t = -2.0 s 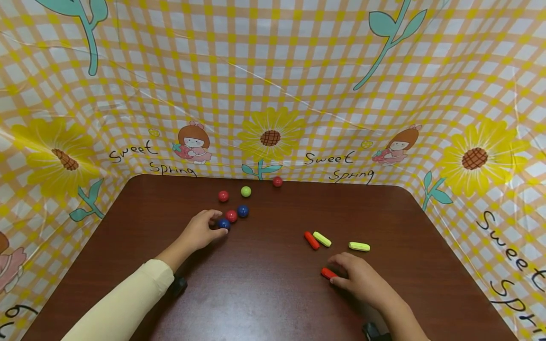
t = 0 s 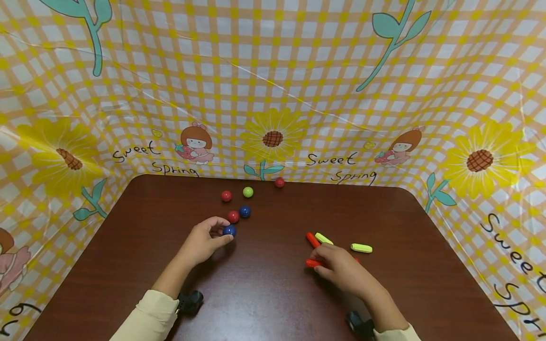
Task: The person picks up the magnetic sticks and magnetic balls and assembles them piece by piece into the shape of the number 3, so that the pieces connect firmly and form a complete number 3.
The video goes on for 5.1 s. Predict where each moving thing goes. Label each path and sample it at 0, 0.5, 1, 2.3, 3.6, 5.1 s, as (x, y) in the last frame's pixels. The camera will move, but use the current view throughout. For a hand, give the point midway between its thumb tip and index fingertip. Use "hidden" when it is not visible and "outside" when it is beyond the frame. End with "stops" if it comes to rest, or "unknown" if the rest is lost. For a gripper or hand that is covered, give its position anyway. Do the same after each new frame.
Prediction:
blue magnetic ball: (229, 231) (237, 242) (239, 247) (252, 258) (250, 264) (250, 265)
red magnetic stick: (315, 264) (306, 259) (294, 252) (269, 259) (266, 264) (266, 266)
left hand: (247, 231) (254, 241) (256, 246) (268, 256) (267, 261) (266, 262)
right hand: (326, 264) (316, 258) (304, 251) (281, 257) (280, 261) (267, 214)

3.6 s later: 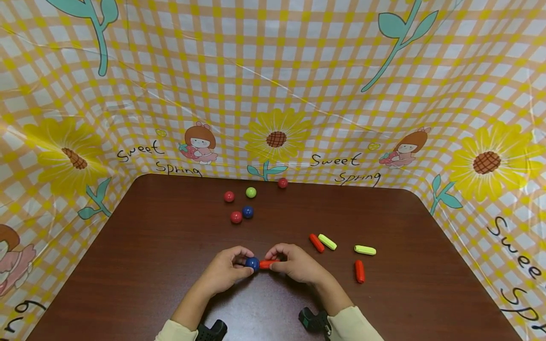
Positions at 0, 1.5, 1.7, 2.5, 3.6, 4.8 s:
blue magnetic ball: (248, 212) (248, 212) (248, 212) (247, 212) (255, 216) (290, 253)
right hand: (283, 262) (270, 214) (267, 210) (264, 208) (269, 214) (305, 250)

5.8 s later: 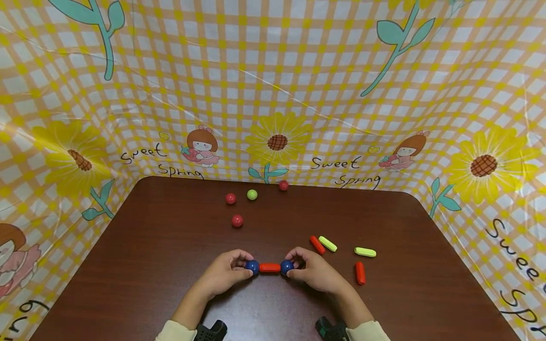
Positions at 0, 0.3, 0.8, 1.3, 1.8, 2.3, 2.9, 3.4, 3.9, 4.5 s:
red magnetic stick: (317, 244) (317, 244) (317, 244) (317, 244) (317, 244) (316, 243) (313, 247) (311, 253) (308, 251) (303, 247)
right hand: (301, 264) (301, 264) (312, 255) (324, 249) (333, 245) (329, 245) (325, 247) (324, 253) (322, 251) (315, 244)

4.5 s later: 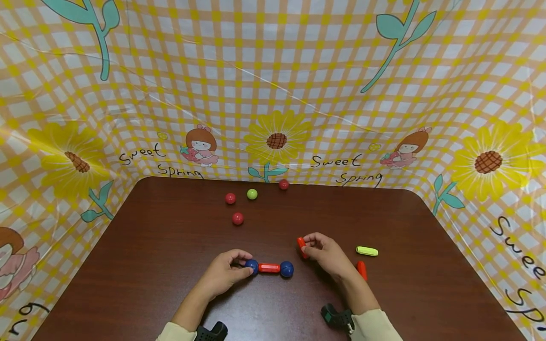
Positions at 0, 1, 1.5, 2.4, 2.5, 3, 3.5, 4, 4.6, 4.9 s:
red magnetic stick: (302, 247) (286, 248) stops
red magnetic ball: (237, 219) (237, 219) (237, 219) (237, 219) (237, 219) (237, 219) (237, 219) (241, 219) (257, 222) (266, 223)
left hand: (268, 263) (269, 263) (269, 263) (264, 254) (259, 246) (254, 225) (256, 215) (260, 219) (276, 221) (285, 222)
right hand: (316, 244) (301, 244) stops

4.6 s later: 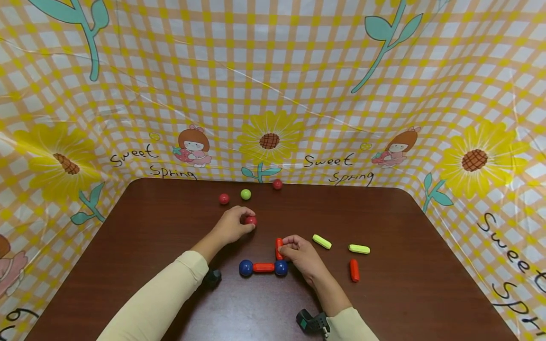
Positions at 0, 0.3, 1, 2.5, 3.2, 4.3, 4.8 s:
red magnetic ball: (251, 222) (259, 223) (275, 230) (277, 236) stops
left hand: (270, 220) (278, 222) (292, 230) (294, 235) (293, 235) (282, 233) (268, 253)

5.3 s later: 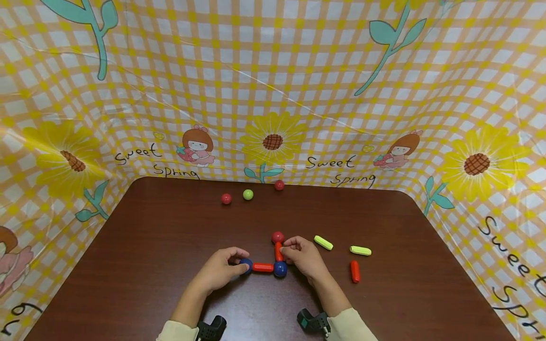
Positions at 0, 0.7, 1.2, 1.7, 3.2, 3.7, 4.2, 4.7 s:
yellow-green magnetic stick: (323, 242) (323, 242) (323, 242) (322, 242) (310, 238) (303, 239) (296, 235) (289, 227)
right hand: (297, 247) (311, 239) (332, 234) (334, 240) (325, 235) (318, 236) (311, 233) (304, 224)

